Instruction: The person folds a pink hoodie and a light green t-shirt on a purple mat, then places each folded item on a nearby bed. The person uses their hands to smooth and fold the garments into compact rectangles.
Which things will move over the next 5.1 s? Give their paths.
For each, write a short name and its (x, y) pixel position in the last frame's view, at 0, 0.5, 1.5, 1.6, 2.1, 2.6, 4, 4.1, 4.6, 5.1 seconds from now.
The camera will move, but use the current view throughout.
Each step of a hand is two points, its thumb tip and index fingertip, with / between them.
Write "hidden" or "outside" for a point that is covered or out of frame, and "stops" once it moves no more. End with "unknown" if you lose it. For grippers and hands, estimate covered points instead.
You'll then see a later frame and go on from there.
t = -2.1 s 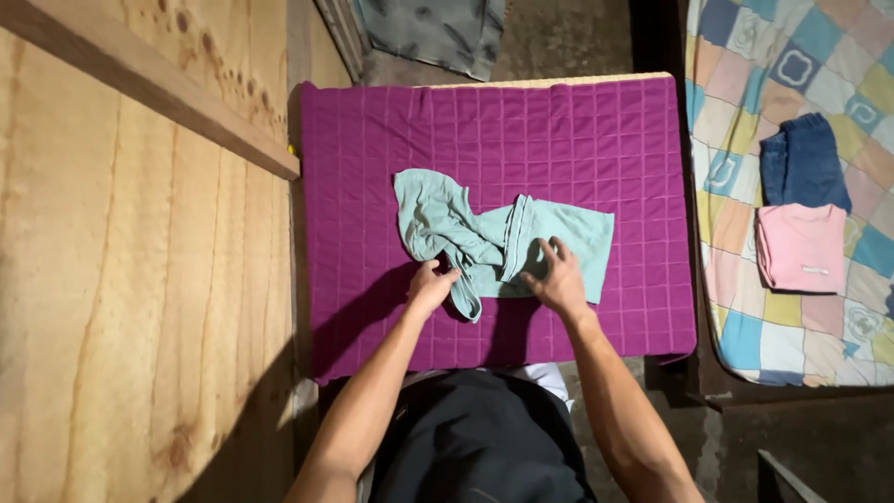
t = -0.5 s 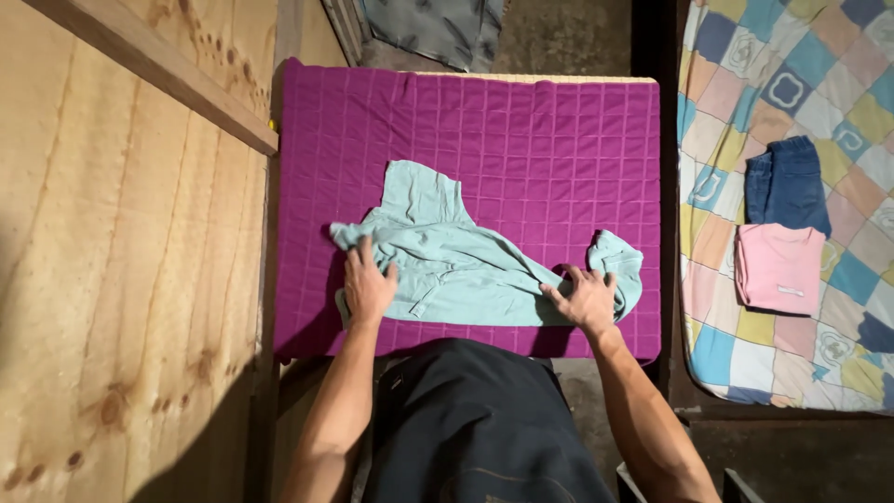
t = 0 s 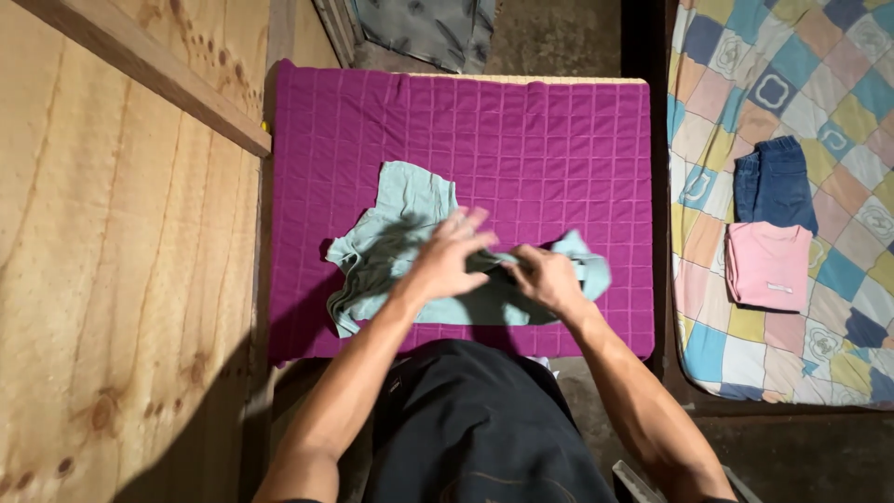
light green t-shirt: (447, 272) (475, 265) (470, 104) (465, 133) (483, 194) (482, 196) (477, 253) (475, 220) (476, 201) (472, 185)
left hand: (483, 273)/(487, 226) (369, 231)/(373, 219) (288, 159)/(284, 144) (311, 207)/(312, 195) (339, 258)/(313, 259) (359, 250)/(354, 257) (308, 151)/(305, 148) (310, 129)/(282, 102) (347, 255)/(305, 251) (310, 230)/(313, 223)
right hand: (508, 260)/(516, 251) (609, 237)/(599, 229) (687, 167)/(703, 154) (674, 205)/(676, 191) (655, 273)/(658, 266) (648, 260)/(624, 241) (696, 166)/(687, 163) (704, 150)/(663, 148) (612, 239)/(653, 230) (669, 216)/(668, 221)

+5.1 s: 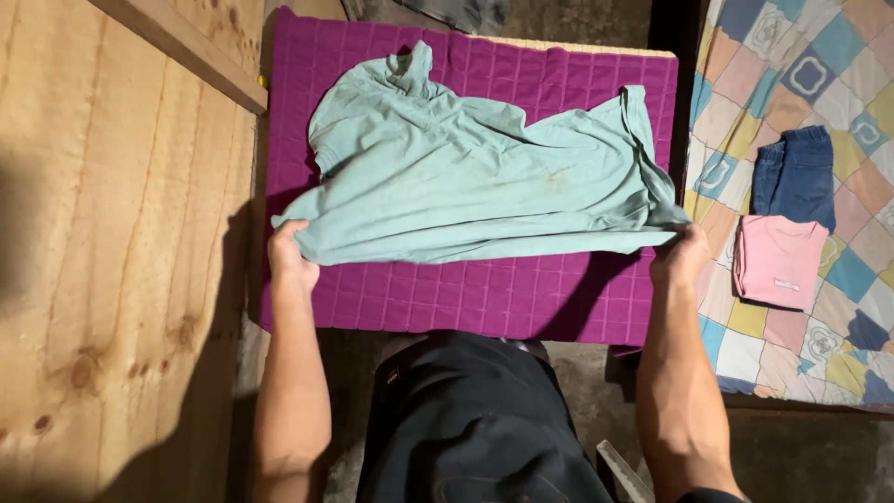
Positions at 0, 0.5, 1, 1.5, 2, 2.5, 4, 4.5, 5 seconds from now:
light green t-shirt: (478, 179) (484, 196) (483, 192) (477, 187) (506, 37) (491, 184) (476, 181) (479, 207) (470, 184)
left hand: (302, 220)/(306, 211) (370, 275)/(367, 281) (359, 247)/(355, 247) (338, 221)/(337, 215) outside (320, 246)/(319, 225) (321, 293)/(318, 288) (318, 322)/(322, 318) (269, 209)/(269, 197)
right hand: (683, 222)/(682, 227) (644, 274)/(637, 269) (657, 238)/(647, 238) (621, 234)/(616, 232) (841, 89)/(838, 55) (699, 270)/(693, 265) (667, 264)/(678, 248) (677, 301)/(673, 290) (697, 218)/(695, 213)

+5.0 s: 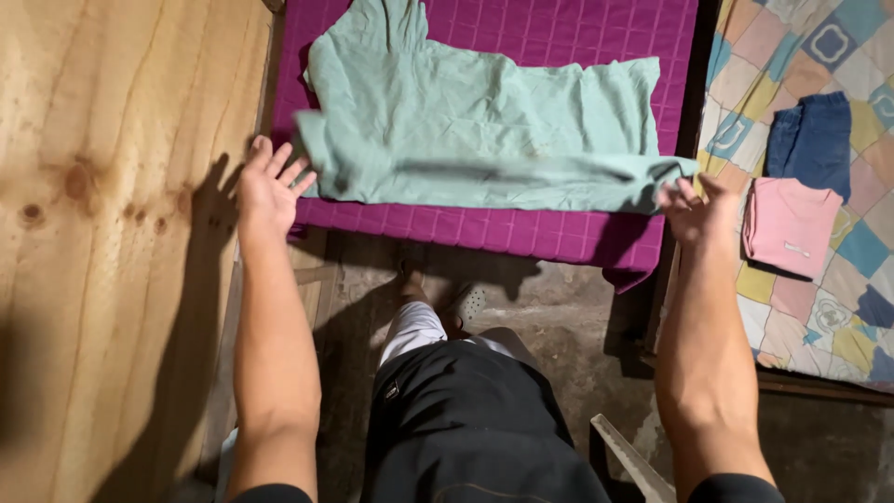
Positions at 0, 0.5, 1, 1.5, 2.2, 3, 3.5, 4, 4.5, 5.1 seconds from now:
light green t-shirt: (475, 133) (467, 126) (482, 136) outside (463, 100) (459, 119) (466, 121) (468, 116) (458, 114) (449, 110)
left hand: (268, 143)/(269, 135) (311, 180)/(290, 192) (294, 164)/(300, 167) outside (271, 152)/(265, 153) (362, 148)/(358, 130) (381, 144)/(378, 139) (388, 127)/(388, 102) (334, 148)/(318, 125) (258, 143)/(247, 125)
right hand: (702, 182)/(701, 178) (645, 198)/(667, 203) (672, 179)/(660, 161) outside (640, 210)/(640, 210) (631, 178)/(654, 163) (645, 174)/(651, 185) (649, 179)/(669, 174) (562, 161)/(574, 135) (391, 127)/(401, 130)

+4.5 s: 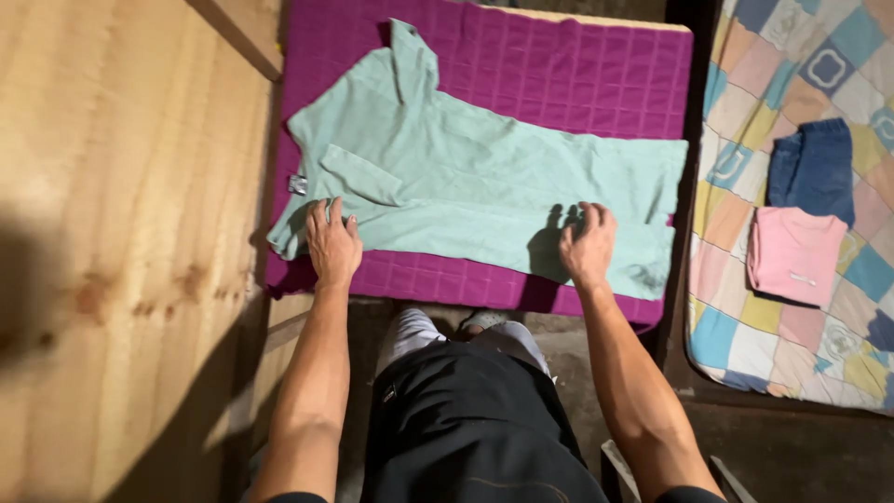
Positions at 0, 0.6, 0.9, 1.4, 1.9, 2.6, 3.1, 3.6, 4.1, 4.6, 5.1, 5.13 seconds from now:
light green t-shirt: (472, 189) (463, 187) (466, 191) (459, 184) (460, 190) (453, 180) (456, 186) (473, 186) (473, 186) (470, 197) (478, 192) (477, 192)
left hand: (354, 218)/(339, 198) (282, 215)/(272, 199) (323, 223)/(303, 226) (308, 184)/(297, 175) (328, 185)/(324, 181) (307, 196)/(313, 207) (318, 209)/(318, 185) (336, 176)/(332, 162) (404, 102)/(408, 76) (419, 107)/(420, 91) (368, 97)/(368, 93) (368, 99)/(370, 93)
right hand: (572, 226)/(583, 203) (407, 197)/(417, 198) (385, 199)/(398, 196) (399, 187)/(408, 182) (385, 181)/(387, 179) (395, 215)/(381, 214) (396, 232)/(387, 214) (508, 217)/(501, 210) (630, 175)/(629, 168) (643, 170)/(643, 157) (670, 180)/(671, 172) (670, 182)/(672, 173)

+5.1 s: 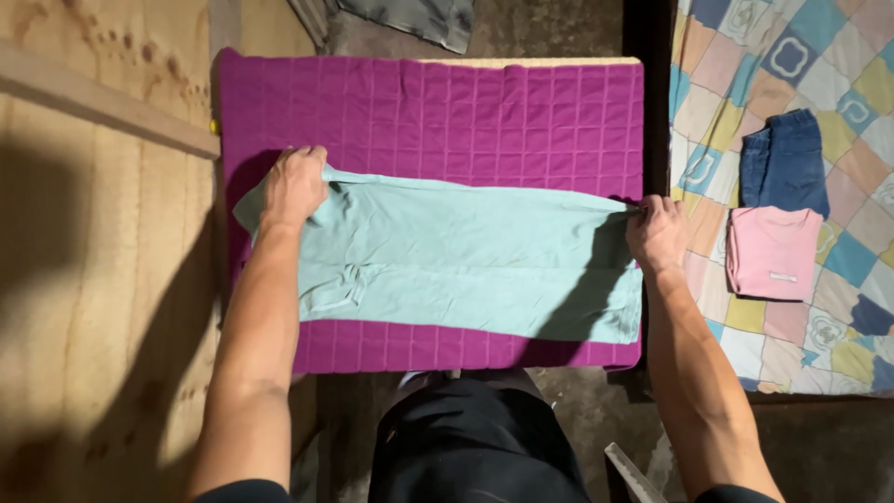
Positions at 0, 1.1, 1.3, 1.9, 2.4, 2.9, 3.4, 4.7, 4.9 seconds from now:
light green t-shirt: (440, 254) (434, 268) (432, 272) (405, 290) (411, 278) (412, 273) (411, 277) (429, 287) (424, 286)
left hand: (315, 174)/(317, 166) (300, 290)/(300, 276) (300, 294)/(302, 285) (264, 269)/(252, 257) (278, 226)/(275, 202) (244, 258)/(239, 239) (282, 276)/(279, 263) (286, 260)/(267, 233) (306, 267)/(281, 242)
right hand: (641, 215)/(642, 205) (564, 278)/(566, 259) (505, 281)/(501, 262) (348, 299)/(333, 285) (317, 302)/(295, 279) (316, 272)/(308, 260) (307, 275)/(305, 262) (380, 264)/(389, 248) (421, 273)/(425, 259)

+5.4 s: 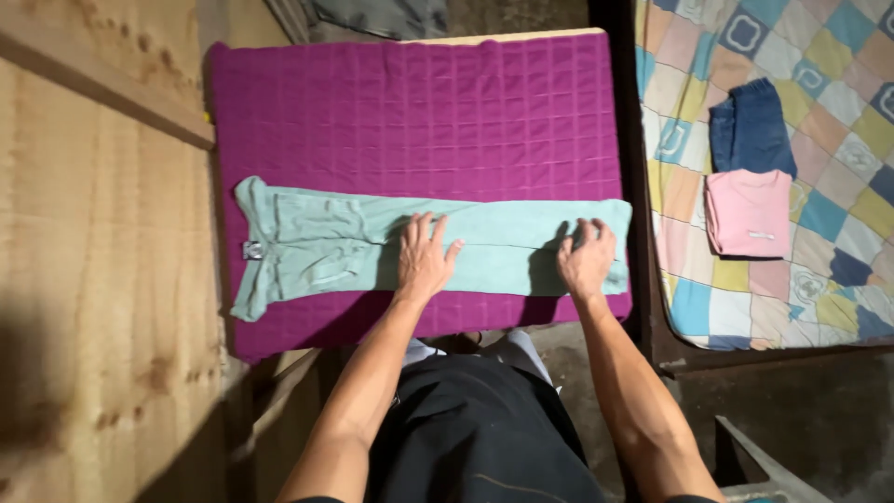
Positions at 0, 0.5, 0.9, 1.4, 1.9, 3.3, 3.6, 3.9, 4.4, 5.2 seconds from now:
light green t-shirt: (430, 246) (430, 246) (438, 243) (437, 242) (392, 236) (376, 228) (379, 230) (376, 237) (377, 237) (394, 238)
left hand: (460, 243)/(443, 216) (518, 269)/(506, 235) (515, 271)/(506, 236) (510, 271)/(500, 246) (460, 259)/(448, 246) (399, 272)/(393, 269) (407, 251)/(395, 248) (421, 254)/(412, 258) (393, 256)/(385, 249) (298, 254)/(272, 252)
right hand: (569, 240)/(581, 220) (608, 239)/(626, 236) (595, 237)/(615, 238) (595, 232)/(609, 224) (482, 226)/(498, 211) (411, 224)/(420, 224) (448, 221)/(453, 217) (494, 233)/(523, 217) (495, 237)/(510, 227) (506, 220)/(512, 216)

